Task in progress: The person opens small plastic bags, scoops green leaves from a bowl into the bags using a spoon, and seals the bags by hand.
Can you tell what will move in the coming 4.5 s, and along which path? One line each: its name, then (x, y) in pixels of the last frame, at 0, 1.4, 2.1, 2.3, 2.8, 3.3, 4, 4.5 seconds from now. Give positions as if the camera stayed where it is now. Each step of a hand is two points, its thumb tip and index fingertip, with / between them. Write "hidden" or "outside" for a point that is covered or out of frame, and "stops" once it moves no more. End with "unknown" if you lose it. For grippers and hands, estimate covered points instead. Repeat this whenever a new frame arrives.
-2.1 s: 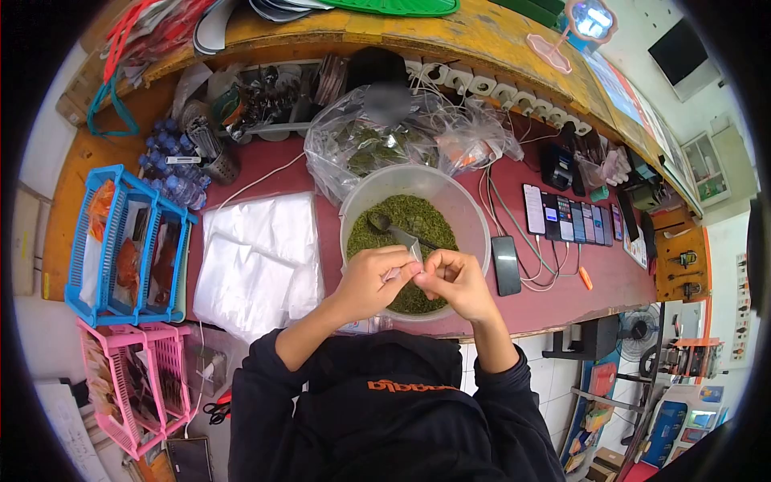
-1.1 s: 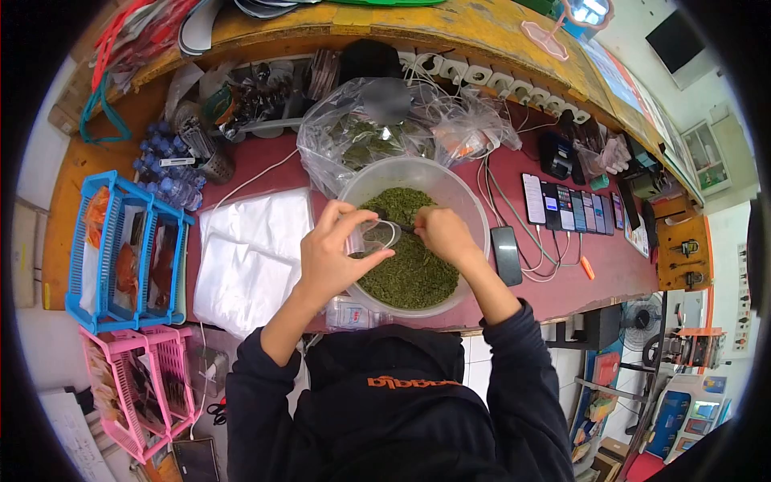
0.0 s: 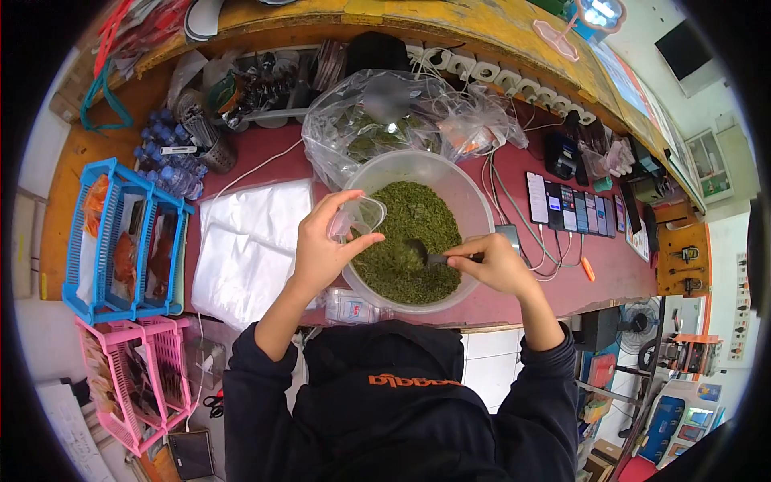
black long-handled spoon: (438, 259) (441, 268) (410, 230) stops
small clear zip bag: (359, 218) (404, 233) (419, 267) (423, 269) (425, 269) hidden hidden hidden
small clear zip bag: hidden hidden hidden hidden hidden (384, 280) (418, 266) (424, 254)
left hand: (380, 239)/(361, 195) (418, 252)/(396, 209) (414, 254)/(417, 249) (413, 257)/(416, 253) (402, 248)/(408, 239) (395, 230)/(413, 225) (419, 273)/(406, 276) (413, 259)/(414, 228)
right hand: (454, 265)/(449, 258) (452, 256)/(454, 244) (446, 259)/(447, 261) (450, 269)/(454, 269) (465, 259)/(469, 262) (404, 250)/(406, 232) (426, 262)/(434, 269) (440, 272)/(436, 257)

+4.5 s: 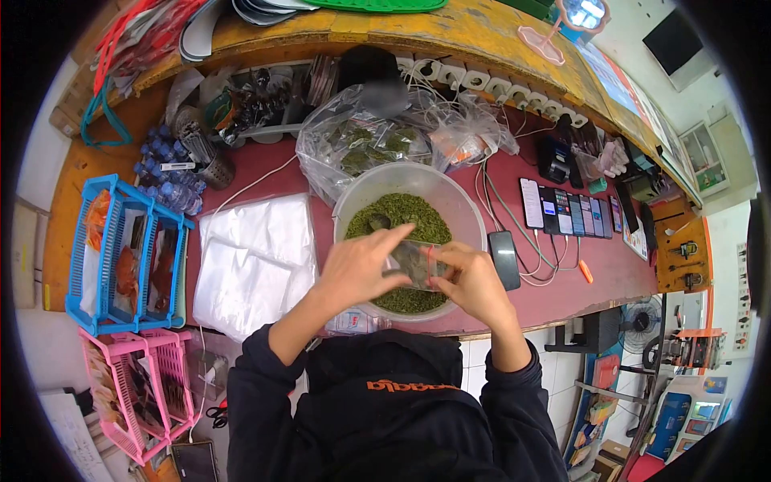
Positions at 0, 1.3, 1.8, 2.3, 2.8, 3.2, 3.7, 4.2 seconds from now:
black long-handled spoon: (384, 225) (435, 265) (441, 246) (497, 299) stops
small clear zip bag: (416, 264) (358, 232) (390, 249) (400, 251) (407, 283) (405, 283) hidden hidden
small clear zip bag: hidden hidden hidden hidden hidden hidden (371, 273) (407, 254)
left hand: (405, 269)/(405, 239) (374, 251)/(357, 207) (409, 263)/(393, 223) (414, 268)/(396, 220) (394, 265)/(400, 259) (390, 264)/(393, 261) (374, 234)/(392, 225) (389, 253)/(395, 249)
right hand: (431, 281)/(426, 266) (445, 274)/(436, 265) (457, 264)/(445, 243) (417, 257)/(420, 251) (429, 274)/(431, 270) (430, 282)/(435, 282) (395, 236)/(399, 210) (435, 259)/(438, 257)

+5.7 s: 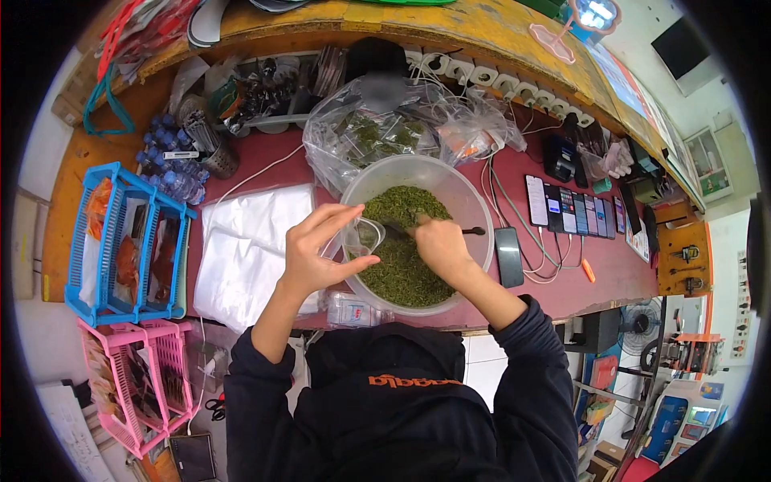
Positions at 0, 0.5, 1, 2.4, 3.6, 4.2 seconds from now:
black long-handled spoon: (424, 231) (441, 260) (457, 241) (392, 233) stops
small clear zip bag: (361, 237) (367, 230) (399, 237) (420, 282) hidden hidden
left hand: (373, 259)/(361, 206) (381, 251)/(366, 198) (425, 256)/(410, 209) (420, 262)/(421, 258) (421, 265)/(409, 270) (422, 266)/(410, 272)
right hand: (422, 235)/(420, 234) (449, 264)/(445, 257) (472, 251)/(467, 239) (432, 267)/(436, 266) (421, 270)/(431, 273) (414, 268)/(419, 272)

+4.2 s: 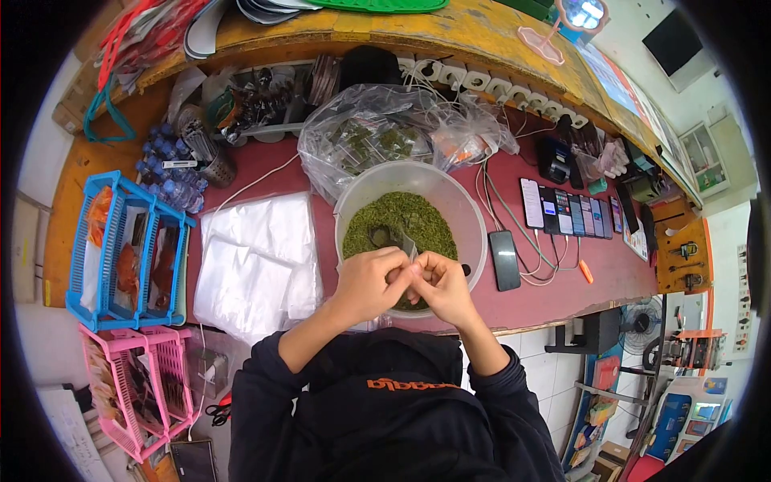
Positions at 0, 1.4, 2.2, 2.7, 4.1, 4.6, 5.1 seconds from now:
black long-handled spoon: (385, 239) (414, 249) (447, 241) (411, 262) stops
small clear zip bag: (407, 248) (363, 235) (393, 245) (396, 244) hidden hidden hidden
labelled clear plastic packet: (367, 324) (367, 324) (367, 324) (367, 324) (367, 324) (353, 311) (354, 312)
left hand: (414, 269)/(403, 275) (374, 259)/(362, 207) (413, 265)/(398, 220) (404, 252)/(387, 211) (347, 299)/(339, 289) (374, 330)/(368, 297) (374, 329)/(368, 296)
right hand: (406, 271)/(411, 276) (420, 247)/(418, 249) (460, 249)/(461, 243) (417, 251)/(417, 244) (408, 324)/(410, 317) (383, 318)/(381, 311) (371, 314)/(376, 303)

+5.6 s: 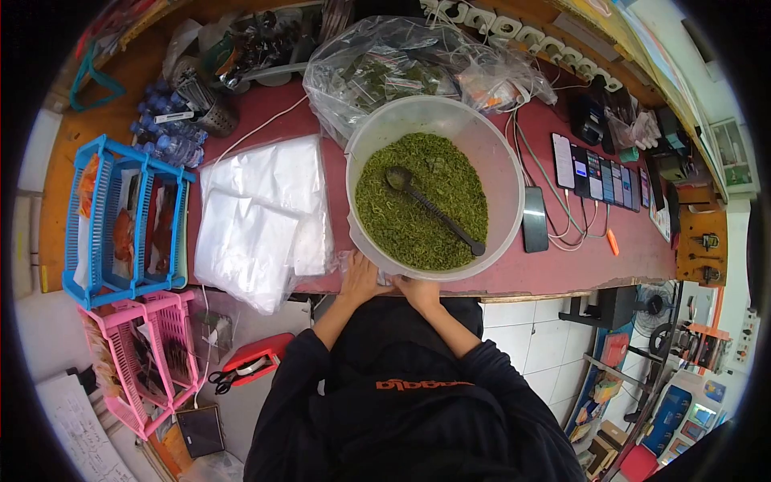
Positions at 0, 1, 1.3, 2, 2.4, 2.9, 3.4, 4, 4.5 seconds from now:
labelled clear plastic packet: (366, 272) (350, 299) (350, 311) hidden hidden hidden hidden hidden hidden
stack of red-striped zip bags: hidden (408, 285) (448, 292) (393, 319) (359, 252) (459, 219) (435, 213) (455, 204) (407, 207)
left hand: (393, 287)/(381, 252) (323, 290)/(342, 288) (339, 296)/(349, 295) (370, 300)/(372, 295) (353, 299)/(389, 191) (439, 237)/(471, 136) (473, 178)/(487, 163) (484, 168)/(489, 149) (454, 205)/(434, 209)
right hand: (392, 275)/(402, 262) (415, 289)/(426, 297) (460, 295)/(470, 302) (402, 323)/(406, 315) (383, 264)/(372, 238) (489, 210)/(491, 190) (475, 191)/(484, 167) (491, 173)/(498, 165) (457, 203)/(473, 205)

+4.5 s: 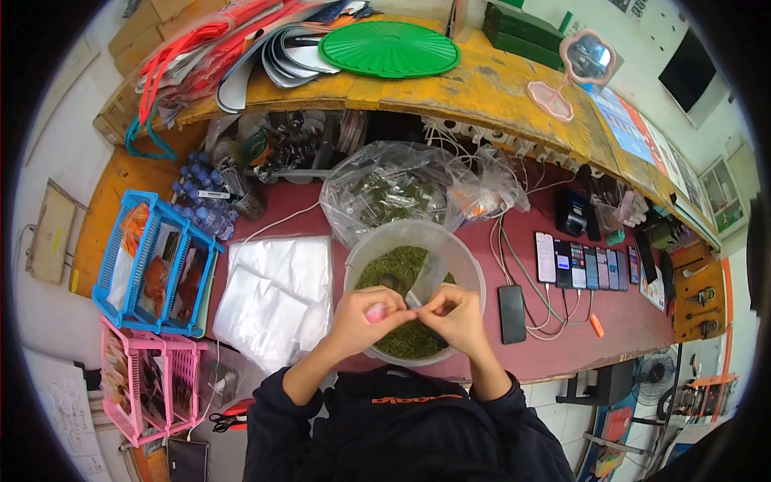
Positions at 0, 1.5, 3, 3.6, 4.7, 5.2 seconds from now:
black long-handled spoon: (393, 284) (404, 291) (433, 313) (435, 325) (467, 296) (458, 290)
small clear zip bag: (425, 282) (367, 283) hidden (367, 298) (399, 292) (402, 316)
stack of red-striped zip bags: (377, 313) (332, 297) hidden (338, 307) (380, 301) (364, 304)
left hand: (408, 314)/(395, 315) (368, 304)/(359, 262) unknown
right hand: (415, 311)/(428, 312) (410, 305)/(411, 300) (449, 319)/(438, 313) (433, 334)/(436, 333) (472, 303)/(473, 297) (420, 318)/(418, 310)

